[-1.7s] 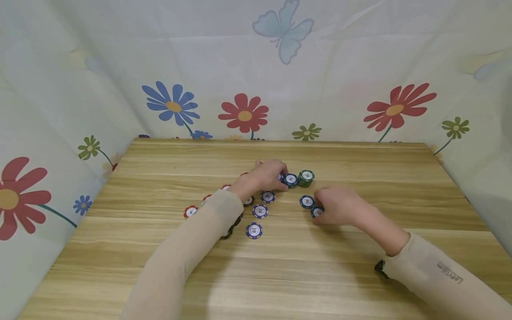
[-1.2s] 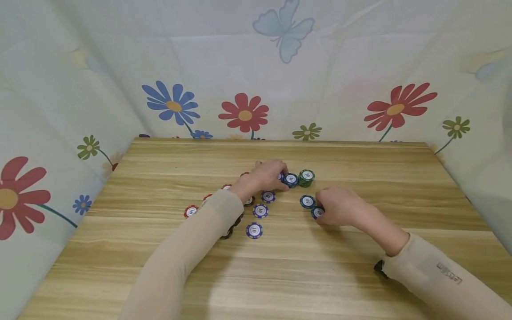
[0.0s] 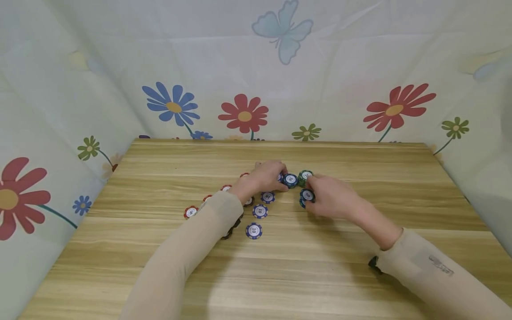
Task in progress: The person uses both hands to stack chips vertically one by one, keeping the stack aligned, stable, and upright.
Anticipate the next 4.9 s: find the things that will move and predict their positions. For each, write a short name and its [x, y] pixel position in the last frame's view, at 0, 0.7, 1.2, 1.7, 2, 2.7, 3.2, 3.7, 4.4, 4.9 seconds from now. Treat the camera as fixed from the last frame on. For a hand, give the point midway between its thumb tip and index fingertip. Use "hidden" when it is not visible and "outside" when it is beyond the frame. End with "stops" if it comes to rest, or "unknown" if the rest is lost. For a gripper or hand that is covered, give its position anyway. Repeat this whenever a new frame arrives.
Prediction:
dark blue poker chip: [307, 195] [294, 183] [292, 178] stops
right hand: [310, 198] [297, 184] [293, 180] [293, 180] [294, 180] [298, 177] [298, 177] [304, 176] [315, 196] [310, 205]

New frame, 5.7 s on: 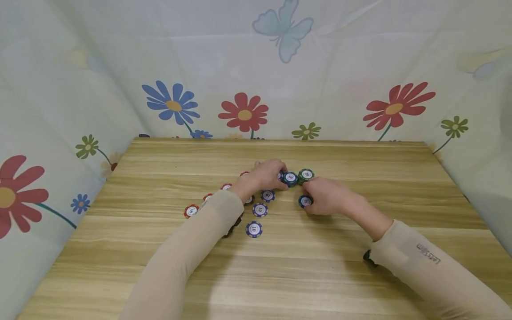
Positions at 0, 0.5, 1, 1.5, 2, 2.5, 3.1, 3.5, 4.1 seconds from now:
dark blue poker chip: [306, 202] [300, 194] [294, 181] [292, 177] stops
right hand: [311, 203] [304, 196] [297, 182] [294, 178] [294, 179] [293, 178] [293, 177] [292, 176] [283, 178]

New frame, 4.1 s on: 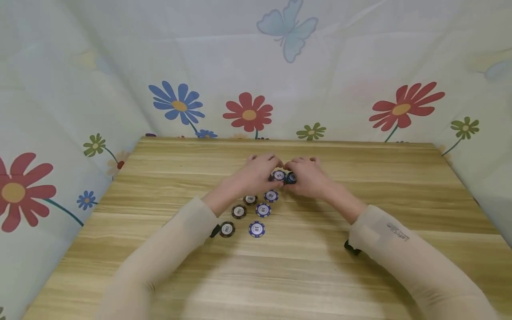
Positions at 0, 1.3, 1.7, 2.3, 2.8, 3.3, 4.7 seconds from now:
purple poker chip: [257, 229] [260, 231] [261, 231] [262, 224] [264, 197] [270, 183] [279, 175]
left hand: [286, 176] [263, 229] [262, 229] [264, 223] [269, 199] [275, 183] [284, 173]

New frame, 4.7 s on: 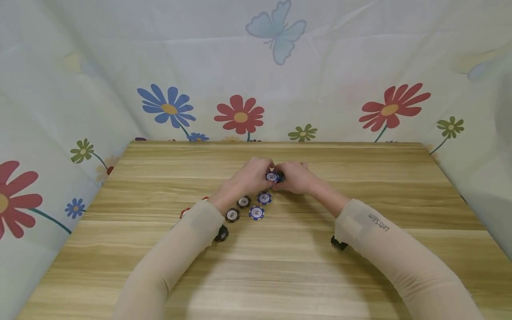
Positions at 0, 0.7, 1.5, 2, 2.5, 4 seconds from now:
purple poker chip: [257, 213] [257, 213] [258, 213] [258, 213] [259, 210] [268, 177]
left hand: [277, 175] [272, 179] [263, 213] [261, 214] [262, 210] [274, 178]

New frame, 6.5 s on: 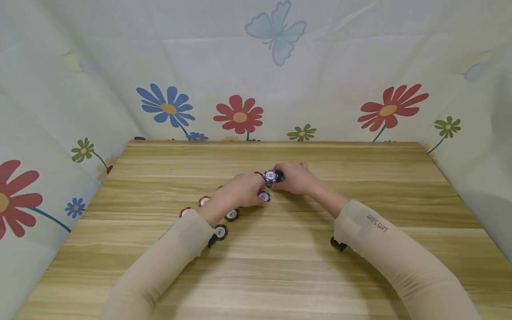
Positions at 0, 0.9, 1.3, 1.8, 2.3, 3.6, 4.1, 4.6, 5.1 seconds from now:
purple poker chip: [264, 197] [264, 199] [265, 194] [266, 181] [268, 175] [271, 175] [266, 177] stops
left hand: [267, 200] [264, 201] [266, 196] [270, 182] [271, 177] [274, 174] [262, 178] [249, 195] [233, 218]
right hand: [276, 180] [276, 180] [276, 180] [276, 181] [276, 181] [276, 181] [273, 180] [267, 178] [263, 180]

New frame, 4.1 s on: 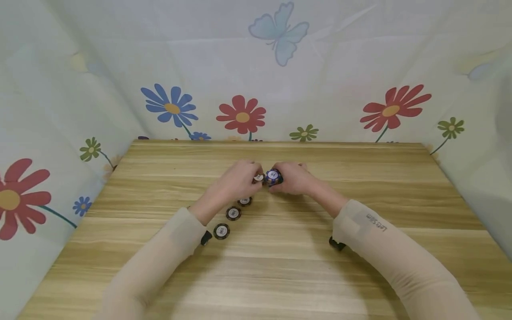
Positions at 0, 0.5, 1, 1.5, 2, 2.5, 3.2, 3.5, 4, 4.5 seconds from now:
black poker chip: [222, 231] [222, 231] [222, 231] [225, 231] [225, 231] [225, 231] [236, 205] [240, 196] [245, 187] [248, 182]
left hand: [264, 178] [251, 195] [236, 218] [227, 227] [227, 228] [226, 228] [240, 207] [245, 198] [249, 189] [252, 186]
right hand: [275, 180] [269, 178] stops

